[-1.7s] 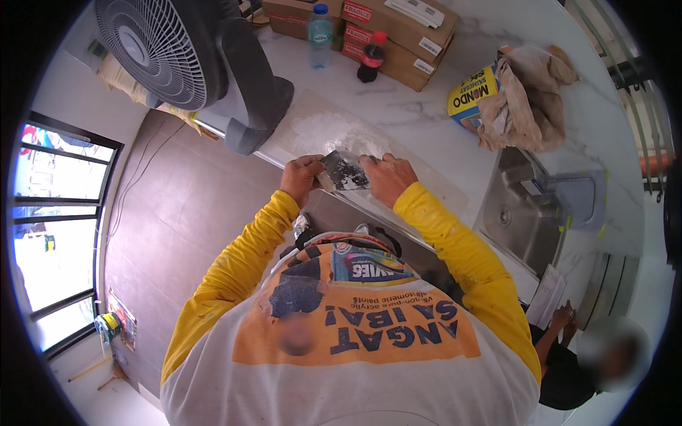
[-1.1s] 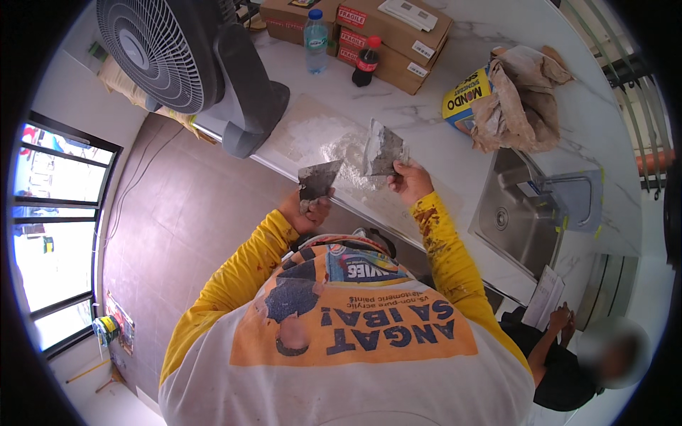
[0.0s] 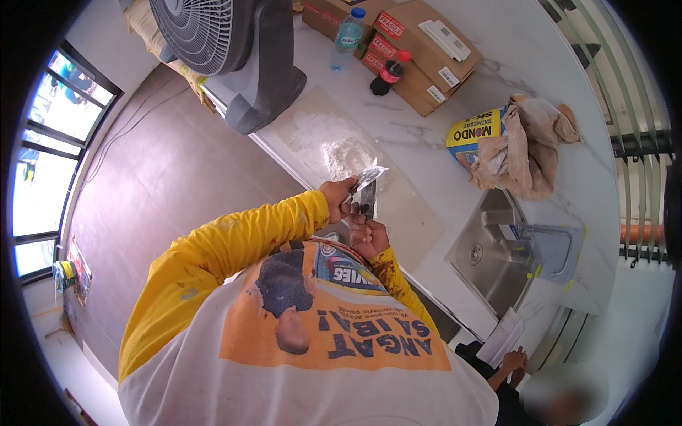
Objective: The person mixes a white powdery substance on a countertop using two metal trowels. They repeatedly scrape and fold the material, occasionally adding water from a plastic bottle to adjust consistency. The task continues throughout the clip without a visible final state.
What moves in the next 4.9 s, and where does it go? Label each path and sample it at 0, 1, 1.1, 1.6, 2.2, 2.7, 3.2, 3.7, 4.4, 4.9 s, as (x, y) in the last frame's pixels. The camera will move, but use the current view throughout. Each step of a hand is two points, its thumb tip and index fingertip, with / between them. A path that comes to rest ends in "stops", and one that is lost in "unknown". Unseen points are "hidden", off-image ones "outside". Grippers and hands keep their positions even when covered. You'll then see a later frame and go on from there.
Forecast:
metal scraper blade: (367, 178) (332, 190) (333, 181) (364, 160) (306, 172) (301, 130) (340, 103) (347, 111) (307, 121) (358, 117)
metal scraper blade: (365, 199) (373, 167) (380, 170) (369, 174) (343, 178) (414, 162) (389, 152) (411, 141) (401, 140) (407, 140)
left hand: (356, 176)/(355, 189) (327, 177)/(323, 170) (328, 179)/(321, 160) (363, 167)/(356, 151) (308, 164)/(311, 176) (300, 116)/(285, 107) (341, 94)/(333, 85) (351, 96)/(348, 100) (306, 107)/(305, 112) (362, 107)/(354, 109)
right hand: (363, 219)/(358, 211) (383, 184)/(385, 175) (385, 181)/(387, 174) (367, 180)/(370, 171) (354, 206)/(365, 181) (426, 176)/(426, 169) (397, 168)/(396, 157) (423, 148)/(427, 139) (414, 148)/(414, 140) (412, 150)/(413, 148)

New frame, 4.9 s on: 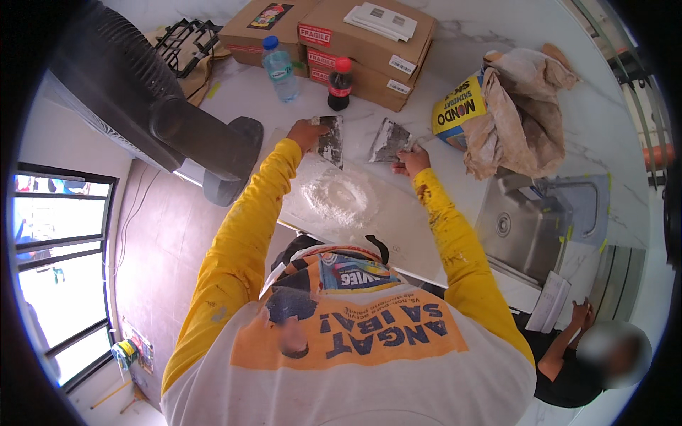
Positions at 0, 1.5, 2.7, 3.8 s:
metal scraper blade: (329, 140) (317, 142) (284, 173) (282, 171)
metal scraper blade: (390, 142) (378, 135) (358, 136) (400, 225)
left hand: (328, 130)/(322, 134) (321, 128)/(311, 127) (273, 155)/(266, 140) (295, 76)/(276, 60)
right hand: (399, 150)/(400, 148) (385, 142)/(386, 139) (366, 145)/(364, 138) (416, 228)/(425, 221)

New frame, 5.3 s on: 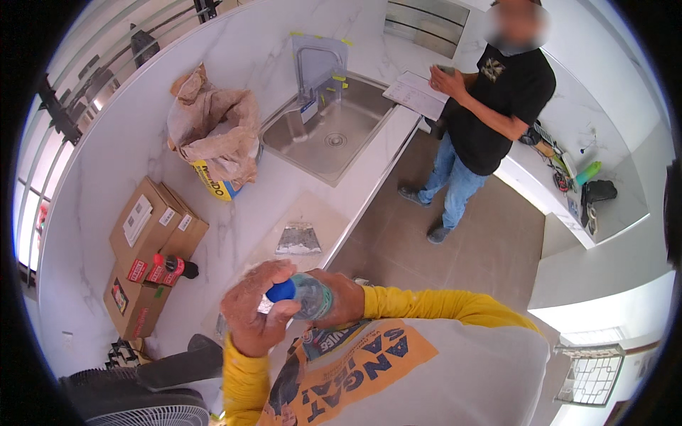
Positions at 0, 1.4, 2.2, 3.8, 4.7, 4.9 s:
clear plastic water bottle: (306, 296) (318, 239) (288, 266) (284, 270) stops
blue bottle cap: (280, 291) (256, 199) (256, 360) stops
left hand: (307, 304)/(285, 272) (278, 208)/(258, 190) (265, 348)/(263, 345) stops
right hand: (313, 327)/(296, 282) (328, 268)/(321, 223) (313, 274)/(297, 248) (312, 267)/(292, 246) stops

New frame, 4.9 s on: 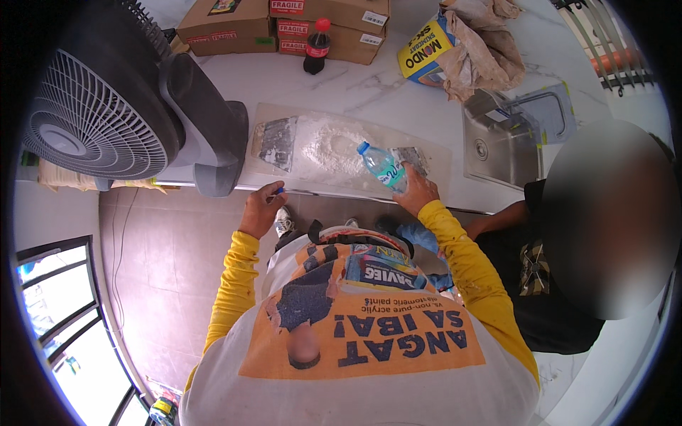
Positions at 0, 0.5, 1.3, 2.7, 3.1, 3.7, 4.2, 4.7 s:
metal scraper blade: (411, 161) (411, 161) (411, 161) (406, 162) (431, 167) (431, 169) (429, 164) (390, 135)
clear plastic water bottle: (383, 167) (383, 166) (401, 88) (396, 75) stops
left hand: (284, 196)/(281, 185) (285, 194)/(282, 183) (275, 200)/(273, 189) (279, 201)/(281, 193) (288, 198)/(291, 195) (353, 201)/(349, 192) (266, 234)/(267, 228) (257, 296)/(255, 289)
right hand: (398, 194)/(406, 165) (399, 191)/(407, 163) (379, 110)/(406, 91) (401, 178)/(425, 159) (424, 175)/(427, 167) (420, 175)/(422, 166) (423, 172)/(429, 156) (391, 138)/(386, 124)

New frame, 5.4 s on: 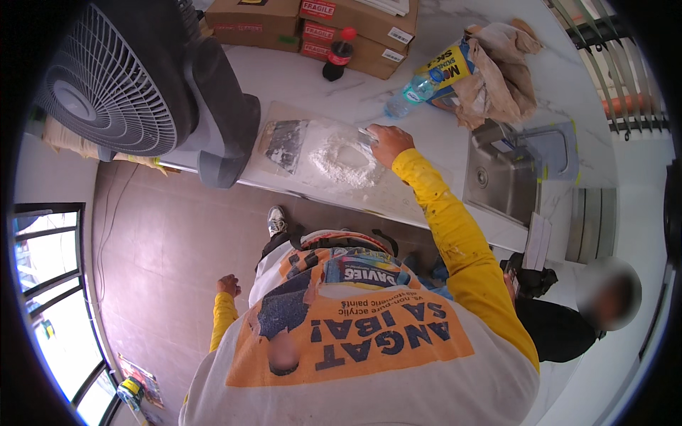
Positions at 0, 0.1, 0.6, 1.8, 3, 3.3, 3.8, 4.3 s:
metal scraper blade: (368, 141) (364, 141) (353, 143) (346, 153) (370, 158) (365, 156) (385, 157) (377, 154)
right hand: (374, 144)/(370, 132) (373, 142)/(368, 133) (363, 143)/(351, 135) (356, 157)/(351, 146) (385, 158)/(375, 160) (381, 155)/(373, 152) (383, 148)/(387, 141) (378, 144)/(379, 134)

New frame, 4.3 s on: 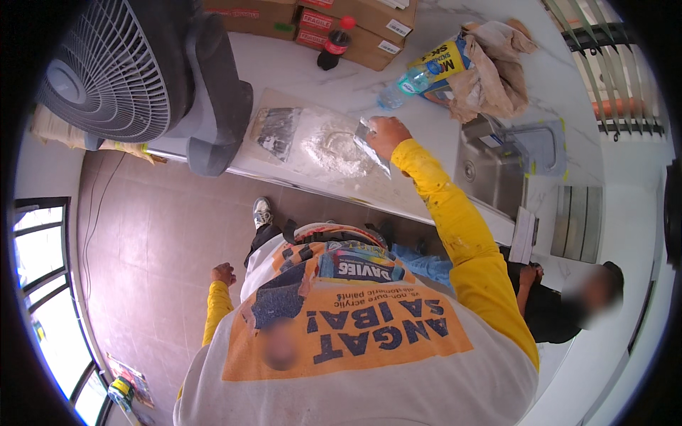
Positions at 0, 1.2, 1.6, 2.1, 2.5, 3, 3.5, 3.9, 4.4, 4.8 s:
metal scraper blade: (370, 144) (337, 147) (339, 140) (356, 136) (367, 139) (366, 141) (351, 140) (337, 138) (347, 139) (371, 129)
right hand: (371, 134)/(372, 124) (355, 149)/(345, 147) (350, 142)/(351, 138) (361, 135)/(359, 130) (377, 138)/(375, 131) (370, 142)/(364, 138) (359, 143)/(354, 138) (354, 152)/(347, 149) (361, 147)/(354, 144) (381, 132)/(381, 125)

